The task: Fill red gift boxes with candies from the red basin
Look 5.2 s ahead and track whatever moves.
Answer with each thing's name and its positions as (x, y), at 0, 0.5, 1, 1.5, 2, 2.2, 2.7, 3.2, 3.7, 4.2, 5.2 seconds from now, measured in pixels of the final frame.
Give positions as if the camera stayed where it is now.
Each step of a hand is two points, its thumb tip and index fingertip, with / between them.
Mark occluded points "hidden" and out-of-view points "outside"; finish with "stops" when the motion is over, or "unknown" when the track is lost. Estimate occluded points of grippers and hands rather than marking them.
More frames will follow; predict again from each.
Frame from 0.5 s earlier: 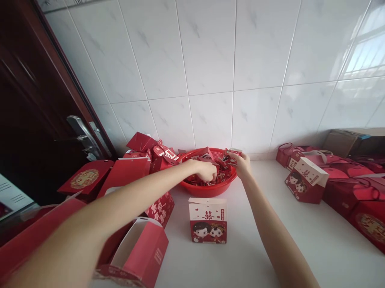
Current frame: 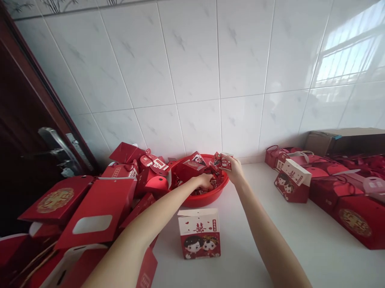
red and white gift box with cartoon couple: (200, 234) (200, 234) (200, 234) (200, 234) (200, 234) (200, 234) (200, 234) (200, 234) (203, 232) (203, 238) (203, 242)
handful of red wrapped candies: (223, 162) (223, 161) (223, 162) (223, 163) (222, 163) (221, 162) (213, 164) (215, 167) (219, 177) (212, 199) (200, 204)
left hand: (213, 192)/(215, 184) (208, 187)/(213, 180) (201, 190)/(209, 187) (202, 180)/(207, 176) (209, 173)/(210, 168) (211, 166)/(213, 160) (201, 158)/(199, 153) (188, 187)/(189, 180) (193, 202)/(193, 199) (194, 218)/(199, 202) (197, 228)/(201, 208)
right hand: (222, 155)/(221, 155) (221, 155)/(220, 156) (222, 155)/(221, 156) (222, 157)/(223, 156) (221, 159)/(221, 156) (220, 159)/(222, 154) (210, 162)/(213, 157) (210, 165)/(210, 158) (216, 175)/(214, 169) (212, 196)/(200, 198) (196, 210)/(184, 215)

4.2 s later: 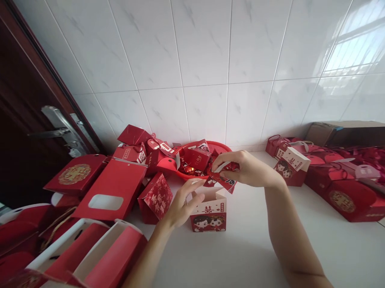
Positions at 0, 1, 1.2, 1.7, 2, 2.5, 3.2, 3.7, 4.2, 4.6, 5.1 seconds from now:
red and white gift box with cartoon couple: (209, 210) (209, 213) (209, 214) (209, 214) (210, 215) (208, 210) (229, 220) (297, 191) (316, 190) (316, 187) (318, 190)
handful of red wrapped candies: (223, 175) (212, 179) (213, 185) (209, 194) hidden hidden hidden hidden hidden hidden hidden
left hand: (203, 193)/(206, 181) (206, 200)/(209, 185) (207, 200)/(210, 185) (206, 200)/(208, 189) (207, 198)/(209, 184) (202, 199)/(196, 179) (221, 206)/(220, 206) (237, 254)/(242, 253) outside (141, 280)/(154, 275) outside
right hand: (222, 172)/(212, 174) (207, 184)/(198, 188) (212, 191)/(204, 198) (198, 185)/(199, 188) (199, 183)/(197, 183) (220, 191)/(212, 167) (237, 201)/(234, 203) (310, 181)/(310, 188) (317, 188)/(334, 191) (317, 181)/(343, 177) unknown

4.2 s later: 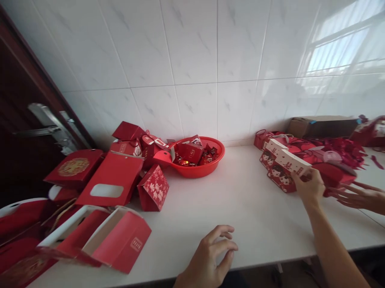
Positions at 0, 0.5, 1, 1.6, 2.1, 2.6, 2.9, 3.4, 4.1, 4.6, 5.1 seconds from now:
red floral gift box with gold characters: (153, 189) (153, 189) (153, 189) (153, 189) (171, 196) (223, 204) (206, 185) (196, 185) (202, 188) (207, 191) (204, 190)
left hand: (230, 253)/(238, 256) (145, 245)/(155, 239) outside (148, 195)/(150, 189) (156, 197)/(163, 184) (205, 192)/(218, 188) (193, 175)/(201, 169) (184, 182)/(193, 167) (197, 171)/(197, 179) (202, 172)/(203, 178) (199, 181)/(203, 173)
right hand: (291, 171)/(304, 172) (291, 165)/(311, 161) unknown

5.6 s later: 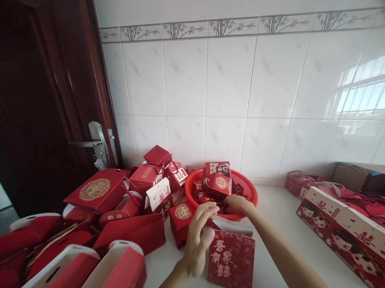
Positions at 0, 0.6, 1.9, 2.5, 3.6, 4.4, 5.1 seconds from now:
handful of red wrapped candies: hidden (235, 197) (226, 184) (225, 184) (221, 190) (226, 185) (229, 189)
left hand: (211, 227)/(219, 212) (223, 208)/(225, 207) (229, 188)/(226, 181) (228, 187)/(226, 183) (221, 186)/(225, 183) (222, 194)/(222, 189) (228, 185)/(229, 182)
right hand: (227, 211)/(224, 209) (230, 192)/(231, 193) (233, 179)/(234, 183) (230, 188)/(230, 183) (226, 196)/(225, 189) (234, 184)/(234, 181) (233, 187)/(232, 181)

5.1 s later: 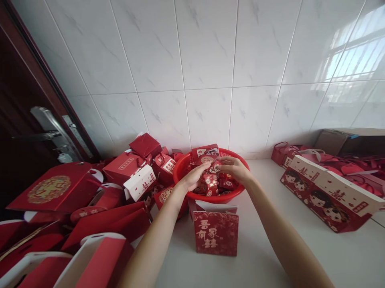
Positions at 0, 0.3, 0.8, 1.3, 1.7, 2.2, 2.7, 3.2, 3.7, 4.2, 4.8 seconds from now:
handful of red wrapped candies: (214, 168) (216, 171) (219, 173) (221, 176) stops
left hand: (212, 165)/(214, 161) (214, 170)/(214, 162) (213, 175)/(215, 169) (212, 174)/(213, 177) (214, 184)/(213, 187) (216, 186)/(217, 186) (214, 185)/(217, 185) (214, 183)/(216, 184) (216, 181)/(217, 181) (212, 182)/(213, 182) (211, 182)/(214, 182)
right hand: (217, 167)/(217, 160) (216, 169)/(216, 163) (217, 169)/(216, 164) (217, 172)/(215, 168) stops

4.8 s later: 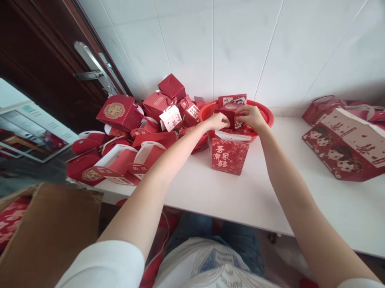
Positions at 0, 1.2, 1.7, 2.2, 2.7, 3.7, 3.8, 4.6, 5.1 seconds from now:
handful of red wrapped candies: (239, 120) (237, 119) (238, 119) (242, 115) (234, 117) (235, 112) (235, 113) (255, 107) (254, 107)
left hand: (228, 126)/(230, 127) (226, 135)/(228, 131) (222, 135)/(226, 130) (227, 115)/(225, 110) (229, 112)/(226, 109) (231, 113)/(235, 109) (232, 114)/(237, 106) (237, 138)/(243, 132) (228, 118)/(233, 111)
right hand: (235, 120)/(235, 115) (237, 116)/(233, 112) (236, 117)/(233, 113) (240, 108)/(239, 108) (234, 114)/(233, 114) (237, 103)/(232, 106) (235, 105)/(232, 106) (257, 98)/(259, 99) (256, 98)/(258, 100)

